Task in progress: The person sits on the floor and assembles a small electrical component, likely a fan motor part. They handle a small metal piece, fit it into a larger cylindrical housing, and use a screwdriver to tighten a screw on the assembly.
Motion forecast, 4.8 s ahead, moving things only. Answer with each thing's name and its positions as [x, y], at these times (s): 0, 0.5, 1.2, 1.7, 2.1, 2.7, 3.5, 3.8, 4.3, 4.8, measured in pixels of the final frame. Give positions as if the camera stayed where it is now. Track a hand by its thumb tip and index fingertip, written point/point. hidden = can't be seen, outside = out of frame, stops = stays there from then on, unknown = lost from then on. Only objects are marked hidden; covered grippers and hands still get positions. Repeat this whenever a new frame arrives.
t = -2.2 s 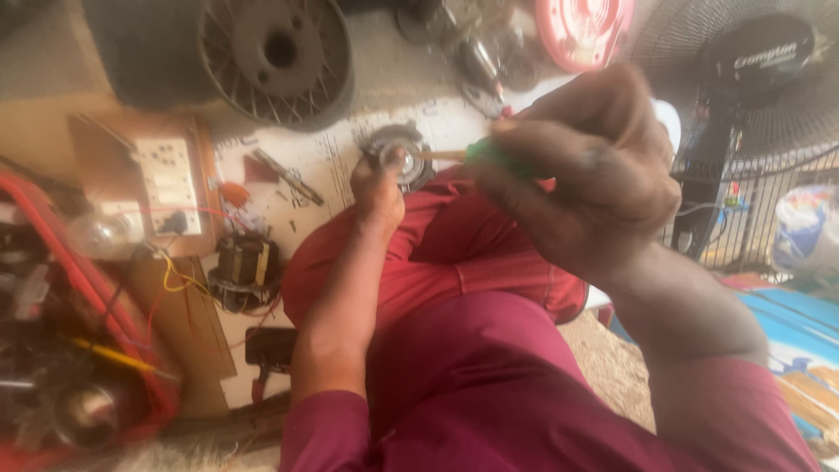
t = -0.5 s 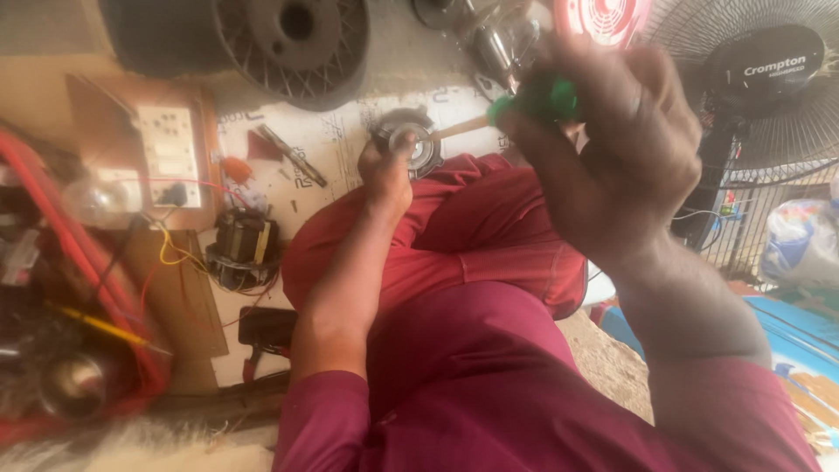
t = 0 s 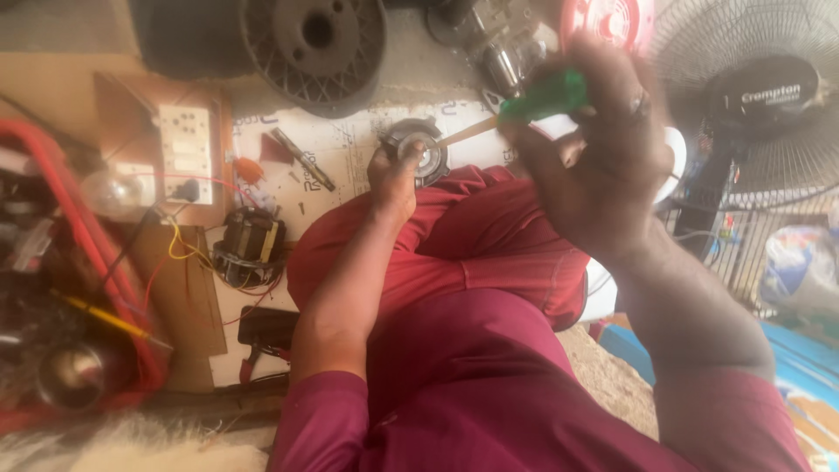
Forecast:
green-handled screwdriver: [516, 111] [513, 126] [498, 131] [469, 152] [465, 174] [494, 145] [489, 145] [504, 145] [499, 159] [503, 166]
left hand: [418, 143]/[412, 133] [428, 149]/[418, 139] [427, 152]/[420, 141] [416, 155]/[410, 145] [414, 164]/[407, 155] [427, 149]/[418, 138] [427, 151]/[420, 143] [422, 157]/[421, 144] [425, 161]/[418, 139] [422, 166]/[415, 143]
right hand: [520, 130]/[587, 50] [522, 136]/[551, 85] [504, 140]/[539, 77] [497, 171]/[518, 130] [484, 193]/[493, 134] [507, 149]/[533, 104] [498, 144]/[527, 96] [512, 152]/[554, 83] [520, 170]/[562, 125] [513, 177]/[558, 130]

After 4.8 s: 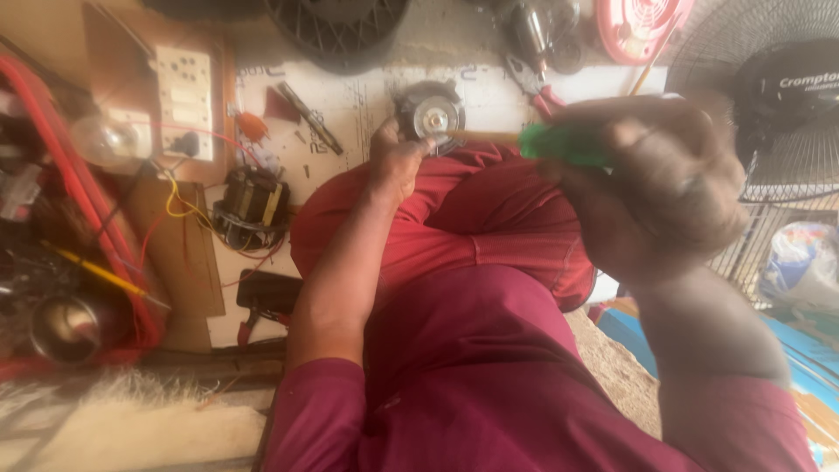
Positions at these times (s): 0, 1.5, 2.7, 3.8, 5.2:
green-handled screwdriver: [535, 140] [540, 131] [548, 103] [557, 132] [515, 111]
left hand: [432, 141]/[426, 116] [442, 147]/[441, 112] [442, 131]/[438, 96] [442, 137]/[437, 95] [436, 140]/[443, 102]
right hand: [543, 154]/[606, 101] [533, 155]/[587, 102] [578, 127]/[614, 100] [572, 165]/[626, 114] [530, 137]/[563, 77]

